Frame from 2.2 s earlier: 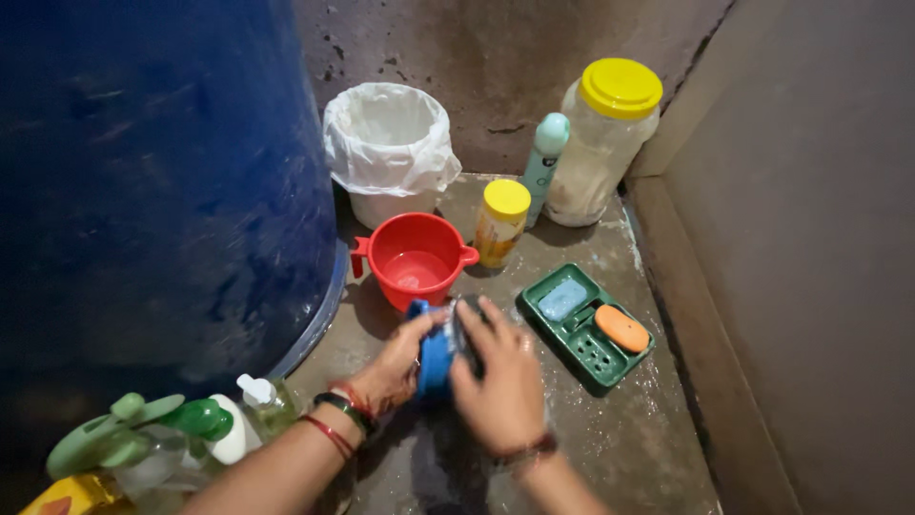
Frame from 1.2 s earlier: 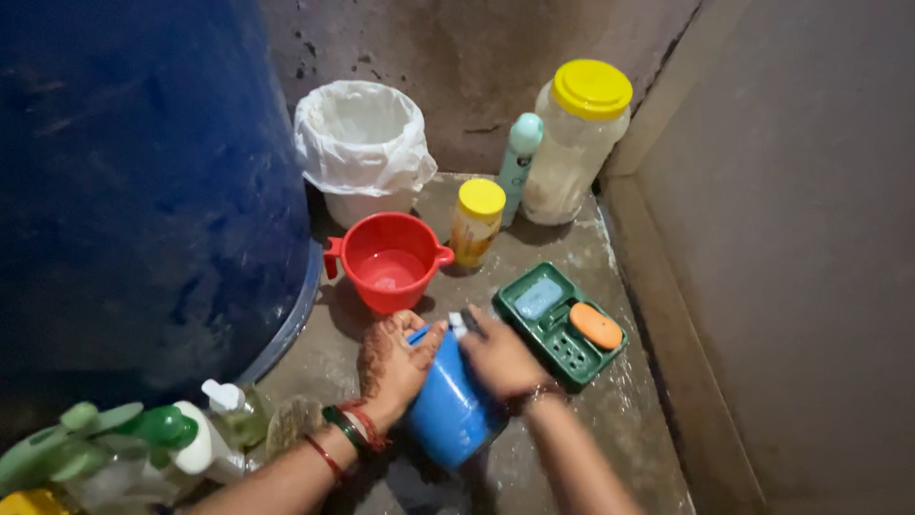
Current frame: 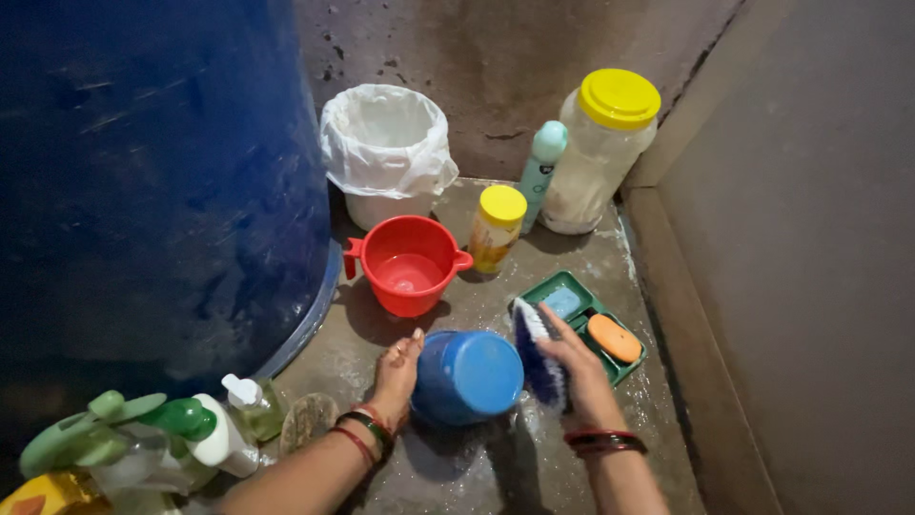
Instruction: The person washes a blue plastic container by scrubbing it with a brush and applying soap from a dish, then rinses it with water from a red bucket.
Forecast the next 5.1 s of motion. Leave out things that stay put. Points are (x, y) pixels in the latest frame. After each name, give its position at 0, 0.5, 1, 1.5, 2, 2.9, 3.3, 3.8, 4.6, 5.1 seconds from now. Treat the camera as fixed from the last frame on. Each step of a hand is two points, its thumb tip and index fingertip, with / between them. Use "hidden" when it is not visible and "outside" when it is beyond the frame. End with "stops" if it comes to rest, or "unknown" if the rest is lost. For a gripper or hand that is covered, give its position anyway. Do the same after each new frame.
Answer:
blue plastic mug: (466, 376) (456, 377) (448, 375) (452, 372) (454, 367) (453, 382) (451, 383) (467, 364) (460, 379) (446, 373)
dark oval scrub brush: (539, 355) (491, 350) (478, 360) (476, 374) (445, 381) (432, 353) (437, 355) (430, 368) (440, 341) (483, 344)
left hand: (416, 337)/(425, 353) (475, 403)/(439, 312) (465, 401)/(444, 326) (463, 400)/(443, 328) (463, 394)/(447, 328) (456, 380)/(452, 341) (455, 385)/(452, 347) (452, 389)/(450, 356) (464, 398)/(450, 345) (468, 410)/(438, 333)
right hand: (545, 345)/(539, 307) (486, 353)/(495, 316) (466, 385)/(458, 344) (462, 403)/(457, 361) (437, 418)/(426, 374) (415, 380)/(407, 347) (420, 385)/(410, 345) (416, 400)/(406, 357) (423, 358)/(426, 333) (463, 341)/(472, 316)

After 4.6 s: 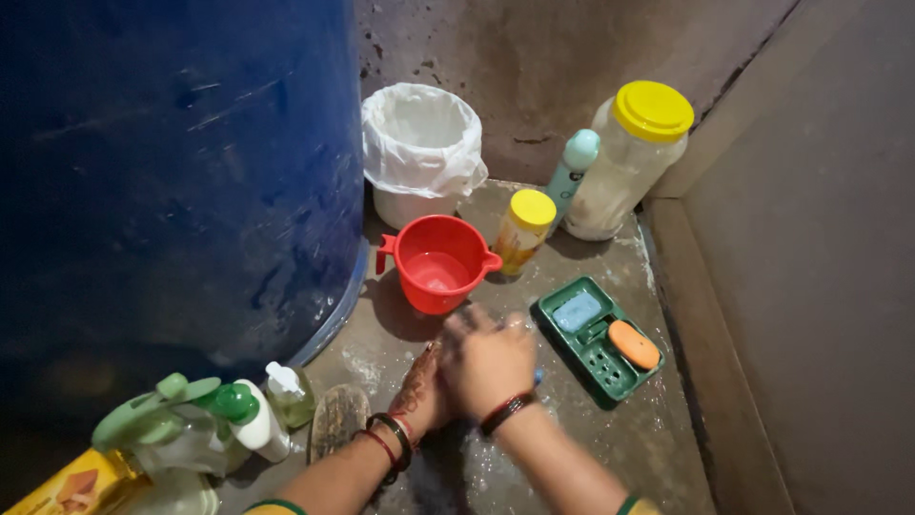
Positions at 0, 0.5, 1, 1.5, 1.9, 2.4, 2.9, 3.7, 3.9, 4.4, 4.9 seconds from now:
dark oval scrub brush: (469, 333) (511, 339) (518, 382) (478, 366) (477, 371) (506, 379) (493, 361) (483, 353) (505, 366) (478, 372) (498, 330)
left hand: (487, 390)/(474, 337) (493, 402)/(464, 326) (488, 404)/(465, 321) (472, 378)/(467, 325) (474, 378)/(466, 322) (482, 398)/(464, 326) (474, 386)/(465, 319) (471, 386)/(465, 316) (474, 394)/(463, 325) (473, 379)/(466, 318) (479, 389)/(461, 323)
right hand: (453, 350)/(455, 325) (492, 335)/(500, 311) (493, 385)/(505, 348) (451, 393)/(459, 352) (462, 412)/(457, 364) (485, 420)/(466, 378) (468, 385)/(470, 346) (460, 369)/(464, 334) (480, 380)/(486, 343) (460, 395)/(467, 356) (473, 353)/(477, 319)

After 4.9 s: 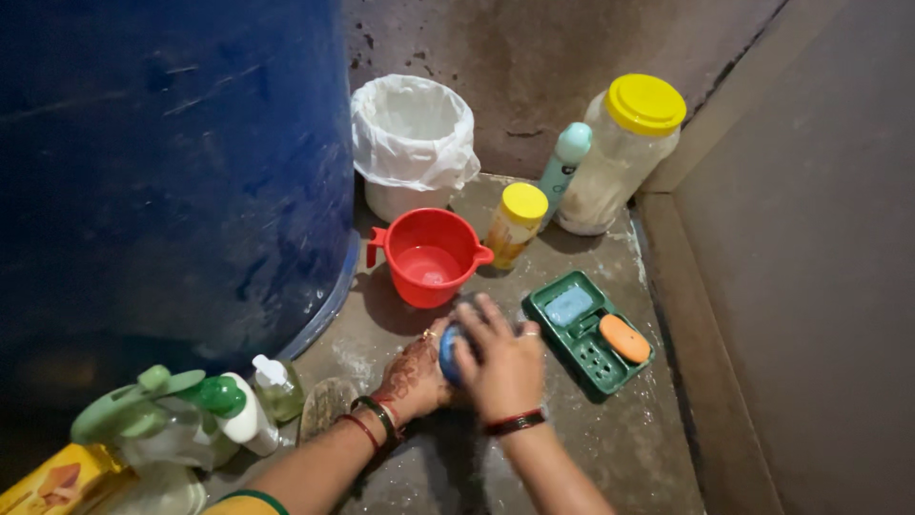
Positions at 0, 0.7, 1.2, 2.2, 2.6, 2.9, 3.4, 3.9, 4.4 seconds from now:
blue plastic mug: (456, 360) (471, 370) (454, 375) (483, 368) (445, 346) (426, 333) (426, 333) (426, 333) (443, 326)
dark oval scrub brush: (482, 326) (463, 330) (474, 329) (462, 346) (368, 349) stops
left hand: (466, 386)/(448, 320) (462, 383)/(450, 322) (454, 401)/(448, 324) (482, 331)/(441, 302) (362, 312)/(360, 313) (357, 263)/(354, 254) (351, 249)/(358, 242) (435, 289)/(433, 285) (476, 365)/(426, 297)
right hand: (459, 350)/(462, 316) (442, 359)/(444, 321) (457, 332)/(471, 302) (493, 358)/(508, 328) (481, 312)/(488, 292) (425, 231)/(413, 234) (358, 263)/(362, 273) (445, 263)/(452, 266) (410, 289)/(415, 286)

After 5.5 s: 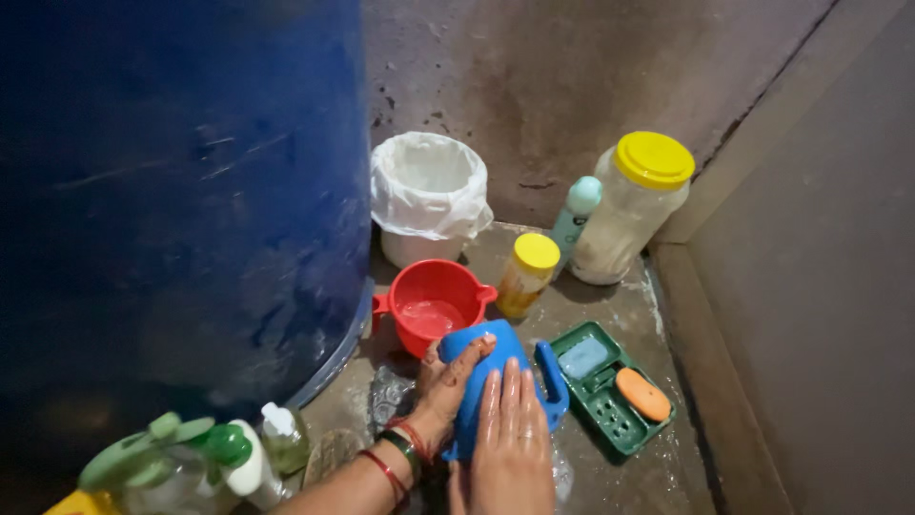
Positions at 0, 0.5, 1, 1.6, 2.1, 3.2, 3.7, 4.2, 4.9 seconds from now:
blue plastic mug: (486, 383) (463, 389) (446, 395) (464, 421) (453, 429) (446, 414) (451, 413) (456, 383) (468, 388)
red plastic mug: (435, 305) (435, 305) (435, 305) (435, 305) (435, 305) (427, 310) (464, 282) (570, 319) (453, 278)
left hand: (482, 337)/(471, 334) (470, 342)/(467, 338) (405, 339)/(435, 348) (502, 445)/(497, 418) (457, 382)/(443, 373) (410, 407)/(408, 405) (422, 410)/(415, 396) (475, 362)/(476, 358) (428, 382)/(438, 333)
right hand: (450, 454)/(497, 367) (440, 428)/(515, 354) (530, 397)/(512, 390) (510, 403)/(505, 425) (447, 294)/(460, 302) (439, 348)/(425, 346) (503, 332)/(491, 325) (532, 401)/(491, 361) (467, 322)/(461, 302)

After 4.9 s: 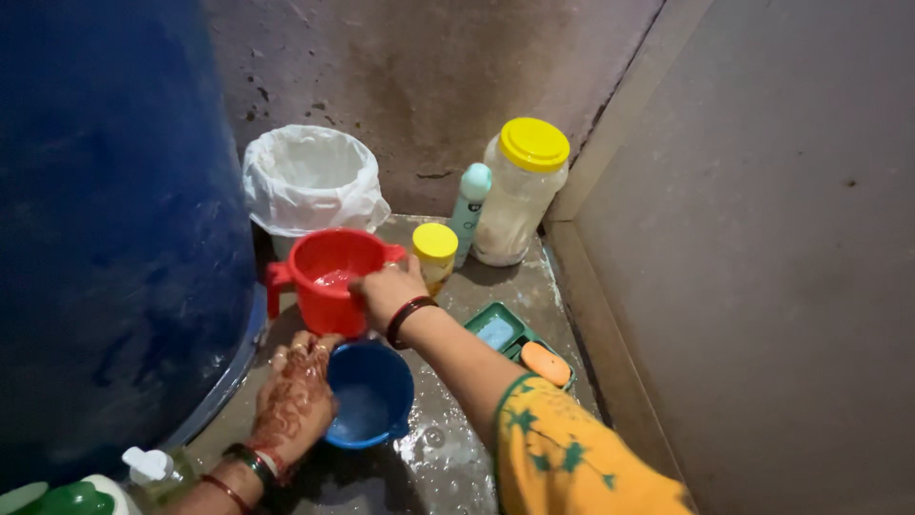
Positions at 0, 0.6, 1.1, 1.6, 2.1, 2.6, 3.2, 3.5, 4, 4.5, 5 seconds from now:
blue plastic mug: (365, 393) (419, 395) (422, 395) (420, 391) (427, 400) (431, 407) (436, 416) (430, 412) (407, 403) (372, 377) (319, 327)
red plastic mug: (339, 280) (327, 309) stops
left hand: (329, 392)/(337, 339) (409, 379)/(416, 353) (423, 360)/(418, 349) (413, 357)/(419, 345) (416, 371)/(419, 340) (436, 364)/(451, 358) (435, 379)/(462, 372) (432, 381)/(448, 367) (392, 372)/(415, 354) (342, 299)/(356, 308) (286, 262)/(306, 279)
right hand: (367, 324)/(359, 303) (365, 419)/(360, 409) (353, 396)/(349, 384) (388, 391)/(383, 401) (384, 420)/(386, 413) (449, 485)/(428, 431) (416, 478)/(403, 463) (374, 409)/(364, 389) (376, 433)/(371, 429) (370, 330)/(393, 324) (350, 259)/(357, 281)

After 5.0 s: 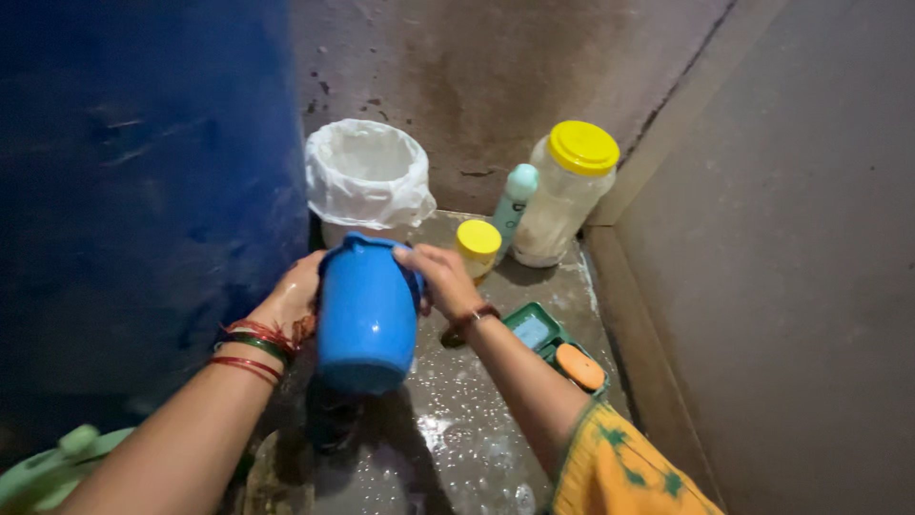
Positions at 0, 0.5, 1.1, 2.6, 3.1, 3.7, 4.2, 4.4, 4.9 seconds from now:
blue plastic mug: (367, 315) (325, 410) (333, 423) (410, 420) (398, 426) (392, 424) (391, 424) (395, 419) (395, 418)
dark oval scrub brush: (333, 418) (360, 430) (390, 443) (415, 495) (413, 489) (413, 496) (421, 493) (449, 421) (451, 422)
left hand: (339, 253)/(355, 269) (309, 365)/(333, 342) (339, 381)/(342, 357) (438, 459)/(444, 408) (436, 432)/(437, 395) (430, 432)/(432, 394) (431, 426)/(432, 388) stops
right hand: (403, 253)/(407, 274) (409, 431)/(397, 412) (384, 469)/(402, 422) (397, 476)/(399, 472) (406, 468)/(401, 470) (391, 471)/(393, 456) (398, 470)/(398, 458) (430, 462)/(437, 426) (430, 462)/(437, 428)

